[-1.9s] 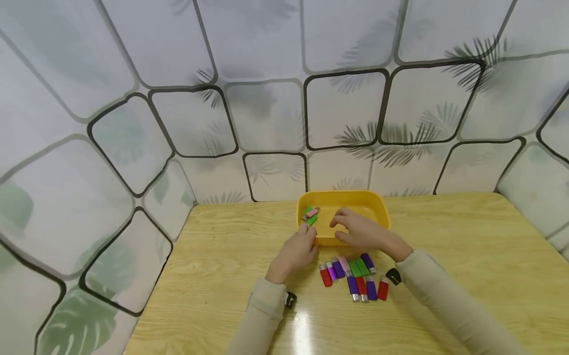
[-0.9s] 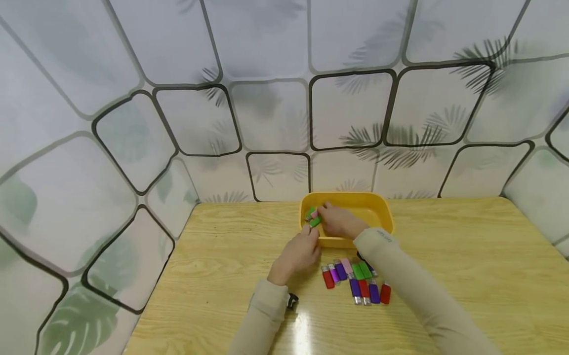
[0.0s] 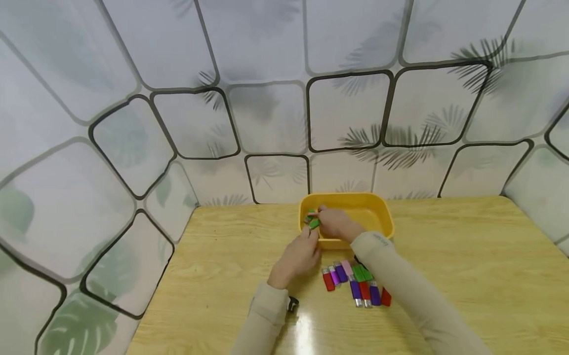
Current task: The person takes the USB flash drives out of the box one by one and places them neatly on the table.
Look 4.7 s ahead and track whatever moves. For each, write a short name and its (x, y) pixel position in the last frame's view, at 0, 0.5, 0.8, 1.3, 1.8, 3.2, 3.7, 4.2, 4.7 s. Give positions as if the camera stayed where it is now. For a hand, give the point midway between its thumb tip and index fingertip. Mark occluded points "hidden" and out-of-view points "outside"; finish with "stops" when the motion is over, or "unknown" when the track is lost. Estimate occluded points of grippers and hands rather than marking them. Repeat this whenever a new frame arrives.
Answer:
pink USB flash drive: (313, 215) (325, 213) (331, 208) (339, 214) hidden hidden (341, 292) (345, 298) (348, 295)
right hand: (320, 221) (329, 219) (331, 211) (334, 211) (336, 234) (336, 297) (334, 293) (338, 300) (345, 300)

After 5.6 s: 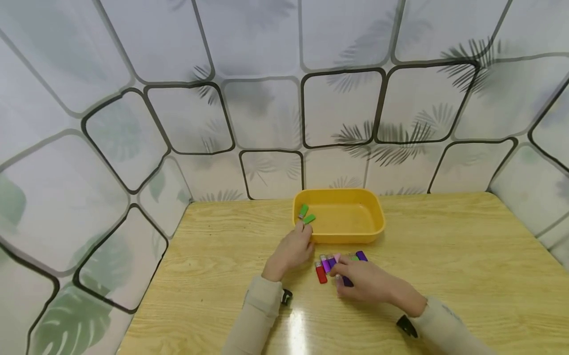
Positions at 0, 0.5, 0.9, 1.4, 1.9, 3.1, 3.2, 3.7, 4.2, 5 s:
green USB flash drive: (309, 220) (309, 220) (309, 220) (308, 220) (313, 220) hidden hidden hidden (327, 288) (328, 291)
right hand: (334, 282) (323, 255) (320, 226) (312, 218) (320, 220) (324, 311) (324, 313) (327, 308) (329, 306) (332, 307)

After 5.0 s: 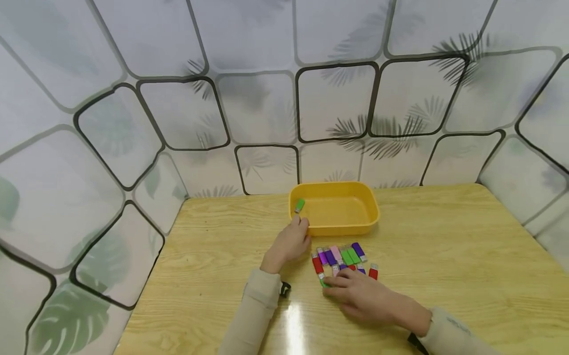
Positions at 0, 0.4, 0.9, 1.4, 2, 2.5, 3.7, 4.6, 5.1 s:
green USB flash drive: (300, 206) (300, 206) (300, 206) (300, 206) (300, 206) (298, 205) (314, 209) (353, 222) (374, 258)
right hand: (329, 297) (357, 283) (364, 281) (359, 275) (322, 230) (302, 213) (312, 211) (356, 221) (366, 249)

